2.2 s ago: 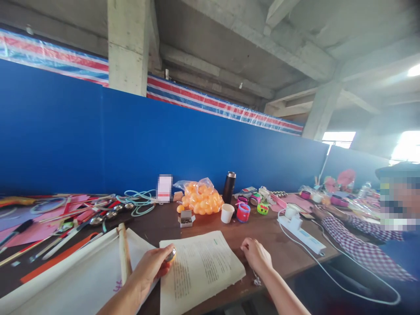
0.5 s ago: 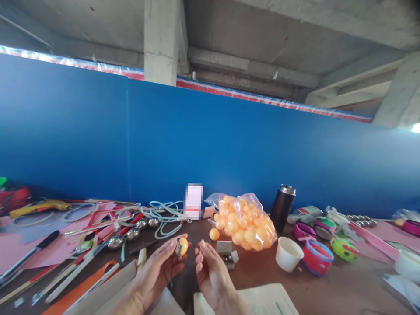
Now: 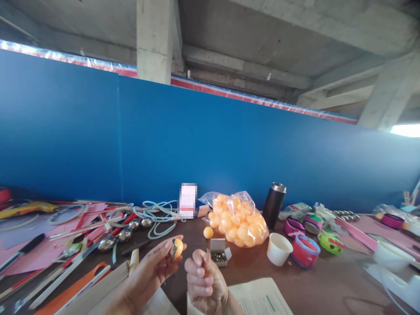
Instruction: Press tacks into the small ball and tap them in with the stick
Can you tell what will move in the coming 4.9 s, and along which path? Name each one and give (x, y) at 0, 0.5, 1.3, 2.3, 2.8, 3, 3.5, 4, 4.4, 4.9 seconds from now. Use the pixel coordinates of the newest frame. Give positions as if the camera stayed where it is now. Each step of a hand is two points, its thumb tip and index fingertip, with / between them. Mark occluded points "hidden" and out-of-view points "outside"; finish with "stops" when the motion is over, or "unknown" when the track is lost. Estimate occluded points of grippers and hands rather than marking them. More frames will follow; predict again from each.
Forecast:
left hand: (172, 245)/(180, 236) (173, 245)/(180, 237) (178, 248)/(184, 235) (180, 251)/(185, 237) (180, 251)/(185, 237) (180, 251)/(185, 238) (180, 251)/(184, 238) (180, 254)/(185, 240) stops
right hand: (205, 256)/(200, 264) (205, 267)/(197, 269) (192, 250)/(190, 253) (190, 249)/(191, 254) (190, 248)/(190, 253) (190, 249)/(190, 254) (189, 248)/(189, 253) (186, 251)/(188, 255) (187, 251)/(189, 257) (187, 252)/(190, 253)

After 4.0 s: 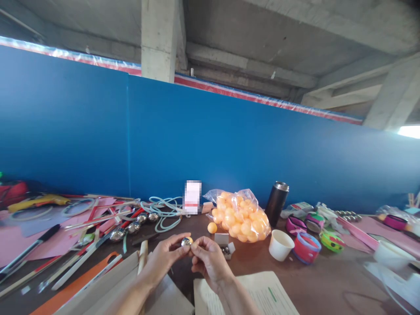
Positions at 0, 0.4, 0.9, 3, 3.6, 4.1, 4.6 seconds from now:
small orange ball studded with tacks: (187, 242) (187, 244) (188, 243) (154, 224) (160, 224) stops
small hammer with wooden stick handle: (143, 259) (143, 259) (143, 259) hidden hidden hidden (184, 245)
left hand: (188, 246)/(191, 233) (188, 246)/(191, 235) (189, 246)/(192, 234) (154, 225)/(155, 218) (159, 225)/(158, 216) (159, 224)/(156, 215) (159, 224)/(159, 217)

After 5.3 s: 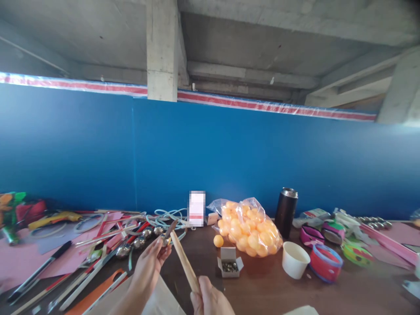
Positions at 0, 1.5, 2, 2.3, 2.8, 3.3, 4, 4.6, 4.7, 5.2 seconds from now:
small orange ball studded with tacks: (165, 242) (164, 239) (167, 241) (178, 242) (184, 250) (187, 254) (192, 257) (197, 263) (197, 264) (199, 267)
small hammer with wooden stick handle: (185, 263) hidden (190, 278) (173, 301) stops
left hand: (164, 240)/(164, 238) (162, 241)/(163, 239) (166, 241)/(166, 239) (175, 244)/(176, 238) (183, 248)/(185, 243) (187, 250)/(188, 245) (190, 252)/(194, 247) (194, 257)/(200, 251) (194, 257)/(200, 251) (195, 259)/(202, 256)

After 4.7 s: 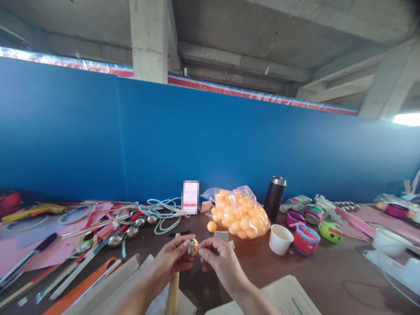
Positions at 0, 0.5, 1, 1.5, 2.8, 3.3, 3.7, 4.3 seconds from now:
left hand: (190, 241)/(195, 236) (191, 243)/(197, 240) (192, 244)/(198, 241) stops

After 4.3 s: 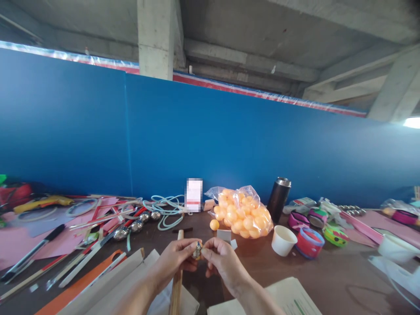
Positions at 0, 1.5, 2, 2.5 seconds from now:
small orange ball studded with tacks: (198, 251) (180, 229) stops
small hammer with wooden stick handle: (177, 280) (177, 280) (178, 272) (179, 265)
left hand: (198, 243)/(203, 241) (179, 228)/(179, 222) stops
right hand: (203, 247)/(204, 251) (186, 304)/(183, 279) unknown

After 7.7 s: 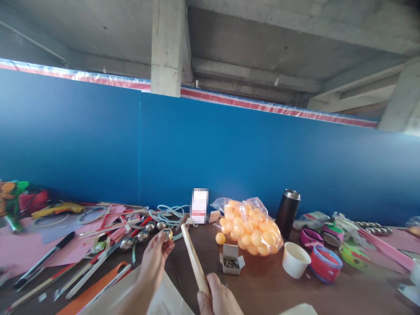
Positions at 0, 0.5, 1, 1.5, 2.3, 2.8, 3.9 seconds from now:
small orange ball studded with tacks: (167, 234) (169, 235) (170, 236) (173, 237) stops
small hammer with wooden stick handle: (195, 262) (194, 271) (187, 283) stops
left hand: (164, 234)/(166, 233) (167, 234)/(167, 233) (168, 235)/(169, 234) (171, 235)/(172, 233) stops
right hand: (208, 293)/(204, 287) (209, 304)/(204, 298) (222, 267)/(220, 275) (231, 259)/(232, 267) (231, 260)/(230, 267) (232, 259)/(231, 264) (232, 251)/(232, 256)

